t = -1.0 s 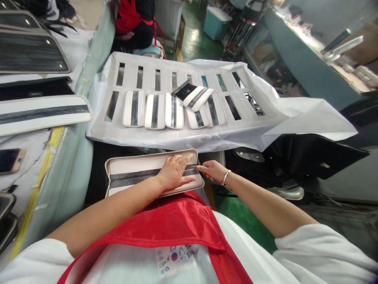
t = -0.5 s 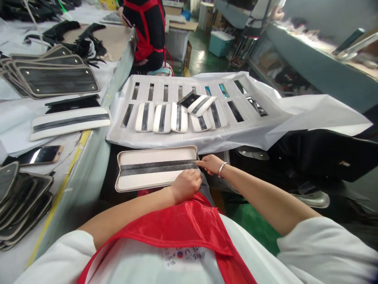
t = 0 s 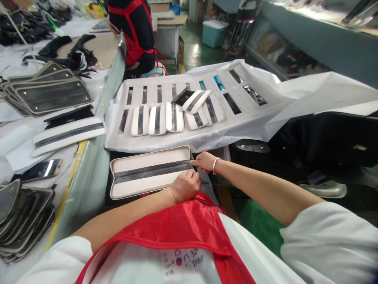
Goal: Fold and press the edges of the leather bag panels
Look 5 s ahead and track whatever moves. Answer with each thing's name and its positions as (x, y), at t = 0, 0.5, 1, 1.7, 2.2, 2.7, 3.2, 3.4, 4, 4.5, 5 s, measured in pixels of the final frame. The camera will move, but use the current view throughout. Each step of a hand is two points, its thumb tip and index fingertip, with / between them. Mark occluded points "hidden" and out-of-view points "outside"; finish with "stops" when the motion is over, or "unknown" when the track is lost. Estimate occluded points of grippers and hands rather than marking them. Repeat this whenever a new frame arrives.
left hand: (199, 181)/(196, 182) (200, 181)/(198, 180) (199, 177)/(195, 177) (173, 160)/(177, 157) (148, 156)/(148, 146) (148, 158)/(140, 151) (123, 162)/(133, 155) (131, 160)/(142, 152) (144, 154)/(151, 148) (145, 154)/(151, 152) (145, 155)/(152, 154)
right hand: (185, 163)/(197, 166) (187, 162)/(199, 165) (185, 162)/(198, 165) (187, 160)/(198, 163) (189, 161)/(198, 164) (158, 154)/(158, 145) (158, 154)/(157, 149) (159, 154)/(158, 149) (158, 153)/(154, 149) (157, 148)/(155, 151) (157, 151)/(156, 152)

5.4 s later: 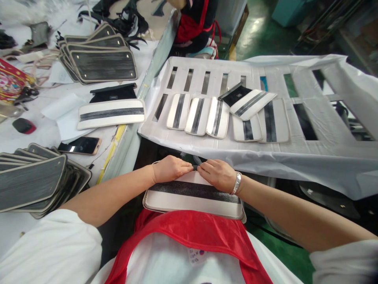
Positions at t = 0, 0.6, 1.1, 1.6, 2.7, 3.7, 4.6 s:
left hand: (187, 172)/(193, 170) (190, 173)/(191, 172) (207, 177)/(199, 173) (211, 174)/(214, 173) (208, 182)/(212, 176) (158, 169)/(167, 166) (163, 175)/(166, 173)
right hand: (202, 173)/(199, 171) (198, 177)/(199, 176) (227, 172)/(223, 163) (228, 175)/(223, 172) (233, 185)/(224, 177) (179, 172)/(174, 168) (176, 175)/(172, 170)

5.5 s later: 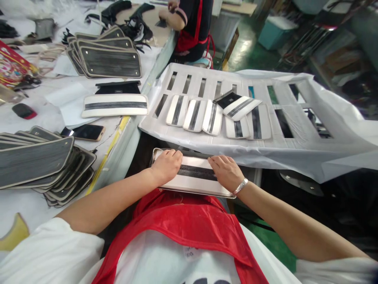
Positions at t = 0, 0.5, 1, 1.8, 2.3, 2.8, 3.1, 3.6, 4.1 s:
left hand: (177, 161)/(181, 157) (184, 195)/(185, 190) (182, 195)/(184, 191) (183, 187)/(182, 189) (190, 199)/(191, 195) (190, 199)/(195, 192) (192, 199)/(196, 192) (194, 198)/(201, 193) (205, 198)/(209, 192)
right hand: (213, 166)/(208, 159) (199, 196)/(198, 194) (197, 195)/(198, 197) (196, 187)/(199, 190) (198, 187)/(200, 186) (214, 196)/(215, 198) (214, 197)/(215, 196) (214, 192)/(215, 196) (224, 198)/(227, 194)

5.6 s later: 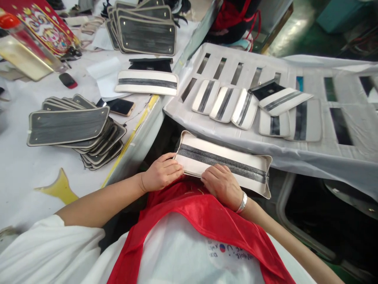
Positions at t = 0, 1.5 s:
left hand: (179, 175)/(185, 174) (191, 167)/(174, 142)
right hand: (202, 178)/(205, 181) (212, 187)/(204, 175)

